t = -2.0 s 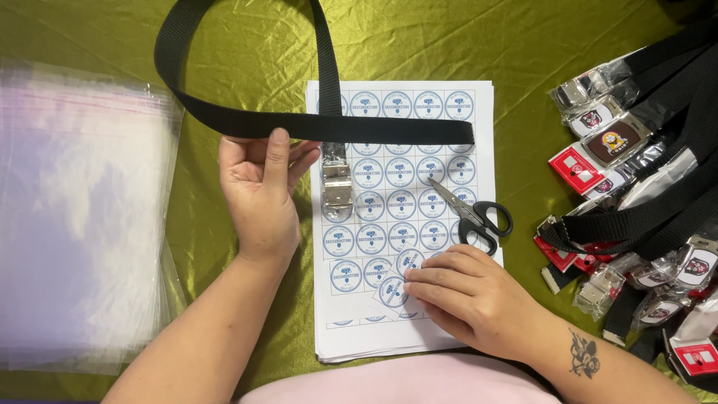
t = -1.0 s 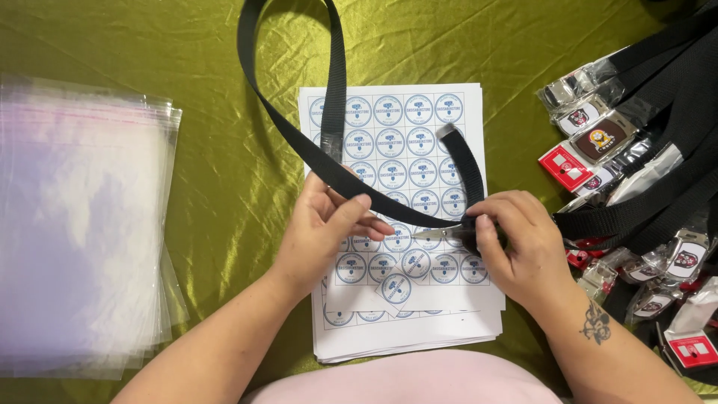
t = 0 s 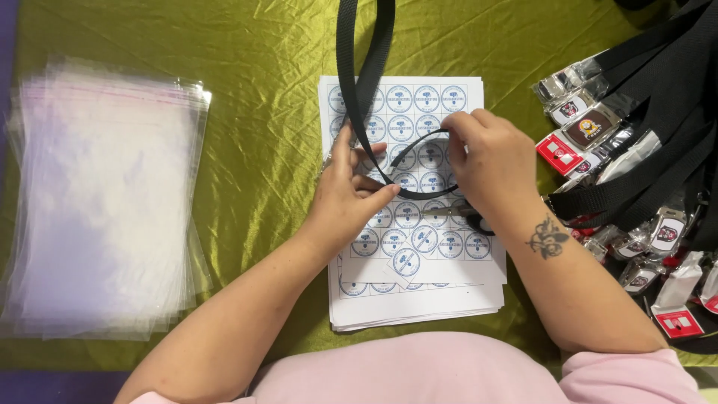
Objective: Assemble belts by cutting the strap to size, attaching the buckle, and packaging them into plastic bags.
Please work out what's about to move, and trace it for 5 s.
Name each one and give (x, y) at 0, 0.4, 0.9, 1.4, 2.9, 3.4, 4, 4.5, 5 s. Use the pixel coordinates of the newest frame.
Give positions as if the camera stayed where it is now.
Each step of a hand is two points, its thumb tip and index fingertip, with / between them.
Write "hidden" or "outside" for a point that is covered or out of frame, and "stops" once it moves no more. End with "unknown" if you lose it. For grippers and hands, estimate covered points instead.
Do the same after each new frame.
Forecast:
black belt with metal buckle: (385, 174) (372, 135) (403, 144) (418, 138) (408, 157) (407, 164) (390, 180) (392, 174) (387, 168)
left hand: (395, 190)/(346, 124) (395, 203)/(362, 134) (336, 145)/(325, 118) (314, 154)/(320, 137) (269, 106)/(270, 97) (289, 152)/(299, 118) (281, 145)/(294, 113) (307, 141)/(301, 90) (362, 167)/(357, 121)
right hand: (457, 133)/(447, 128) (368, 168)/(387, 136) (454, 175)/(439, 158) (464, 181)/(451, 169) (456, 149)/(443, 146) (444, 151)/(451, 148) (459, 137)/(446, 126) (421, 146)/(417, 132) (370, 234)/(372, 181)

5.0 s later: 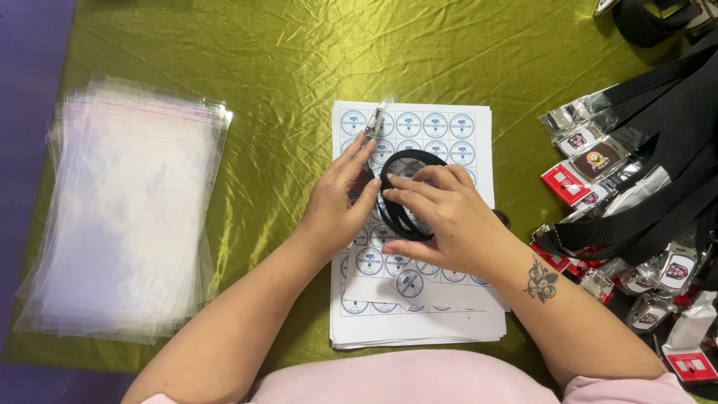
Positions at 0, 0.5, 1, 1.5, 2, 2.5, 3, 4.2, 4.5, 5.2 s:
black belt with metal buckle: (402, 185) (420, 159) (413, 164) (418, 148) (410, 152) (403, 162) (412, 174) (408, 165) (408, 165) (433, 143)
clear plastic bag: (132, 210) (132, 210) (132, 210) (132, 210) (132, 210) (132, 210) (132, 210) (132, 200) (133, 199) (323, 110)
left hand: (378, 184)/(375, 140) (373, 181)/(373, 141) (389, 191)/(364, 127) (349, 184)/(371, 131) (358, 176)/(364, 171) (303, 151)/(320, 135) (333, 159)/(357, 126) (177, 154)/(170, 152) (162, 173)/(158, 138) (369, 178)/(367, 148)
right hand: (382, 248)/(387, 197) (402, 213)/(396, 175) (453, 168)/(439, 164) (442, 167)/(427, 171) (410, 195)/(402, 185) (433, 194)/(426, 187) (451, 176)/(433, 167) (404, 202)/(424, 185) (404, 202)/(425, 184) (441, 180)/(435, 167)

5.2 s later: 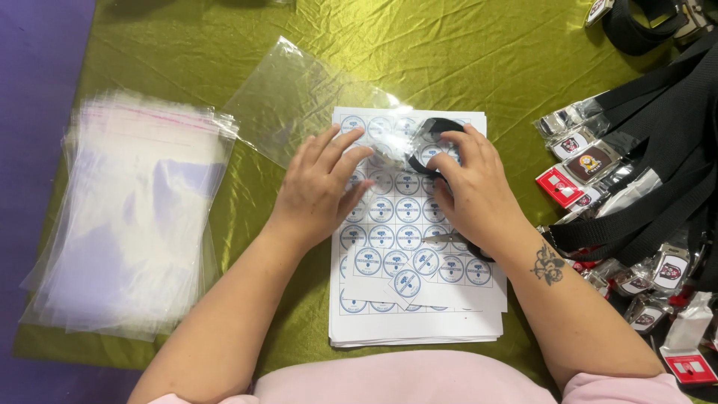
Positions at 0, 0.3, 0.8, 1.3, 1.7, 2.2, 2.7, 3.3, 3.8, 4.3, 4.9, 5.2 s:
black belt with metal buckle: (432, 146) (430, 144) (427, 143) (424, 141) (419, 144) (403, 175) (406, 159) (400, 151) (442, 129) (381, 168) (385, 154) (368, 160)
clear plastic bag: (325, 112) (332, 122) (324, 116) (312, 110) (310, 104) (309, 96) (322, 109) (344, 120) (379, 93) (349, 128) (367, 125) (352, 143)
left hand: (370, 179)/(368, 150) (387, 214)/(390, 165) (355, 175)/(370, 171) (322, 167)/(334, 162) (321, 164)/(342, 148) (326, 162)/(335, 125) (347, 177)/(377, 140) (391, 214)/(432, 184) (368, 217)/(356, 234) (341, 167)/(376, 148) (410, 249)/(404, 165) (274, 167)/(334, 115)
right hand: (440, 182)/(434, 169) (419, 189)/(439, 174) (431, 171)/(441, 146) (432, 179)/(431, 154) (428, 178)/(424, 158) (428, 185)/(415, 177) (434, 174)/(423, 165) (420, 181)/(420, 168) (465, 160)/(463, 144) (403, 198)/(400, 179) (406, 212)/(403, 199) (394, 207)/(391, 198)

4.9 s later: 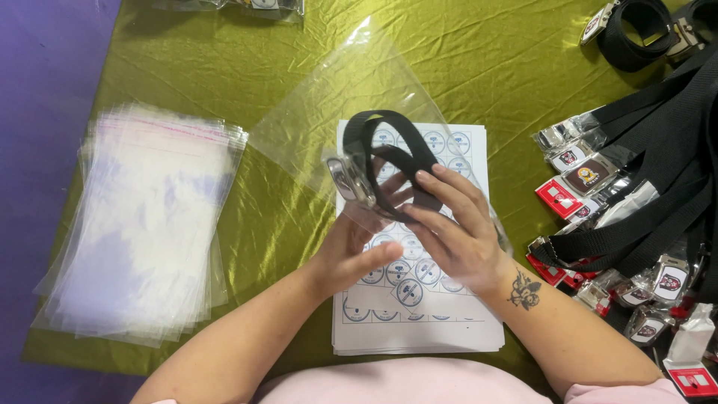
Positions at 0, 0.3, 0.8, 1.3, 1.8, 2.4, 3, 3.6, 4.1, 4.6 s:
black belt with metal buckle: (387, 163) (371, 169) (375, 166) (369, 166) (377, 171) (372, 164) (387, 176) (379, 170) (368, 162) (372, 158)
clear plastic bag: (370, 135) (356, 152) (394, 190) (394, 188) (400, 193) (398, 186) (405, 198) (400, 186) (394, 180) (401, 185)
left hand: (411, 253)/(405, 173) (281, 175)/(339, 126) (298, 157)/(368, 141) (307, 155)/(356, 139) (314, 162)/(368, 142) (303, 165)/(363, 143) (355, 180)/(395, 160) (347, 180)/(365, 150) (335, 172)/(353, 136) (349, 177)/(358, 138)
right hand: (407, 219)/(405, 206) (395, 214)/(393, 205) (398, 216)/(389, 203) (403, 214)/(383, 204) (391, 223)/(384, 209) (405, 213)/(390, 201) (390, 231)/(388, 214) (393, 222)/(400, 199) (405, 209)/(409, 183) (410, 205)/(411, 183)

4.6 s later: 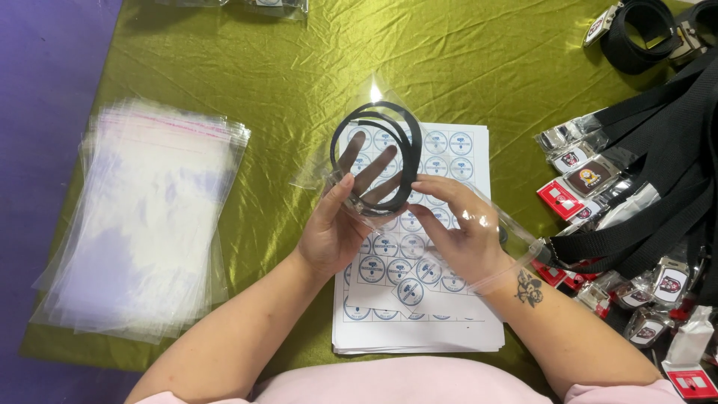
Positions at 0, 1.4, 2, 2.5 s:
black belt with metal buckle: (376, 157) (357, 138) stops
clear plastic bag: (404, 185) (407, 150) (414, 143) (414, 143)
black-handled scissors: (497, 235) (497, 235) (481, 249) (503, 229)
round blue-and-white paper label: (409, 292) (409, 292) (418, 284) (442, 286)
left hand: (352, 176)/(362, 137) (349, 178)/(364, 171) (423, 300)/(410, 254) (420, 284)/(419, 233)
right hand: (412, 205)/(414, 183) (470, 172)/(450, 162) (499, 261)/(499, 237) (500, 250)/(499, 227)

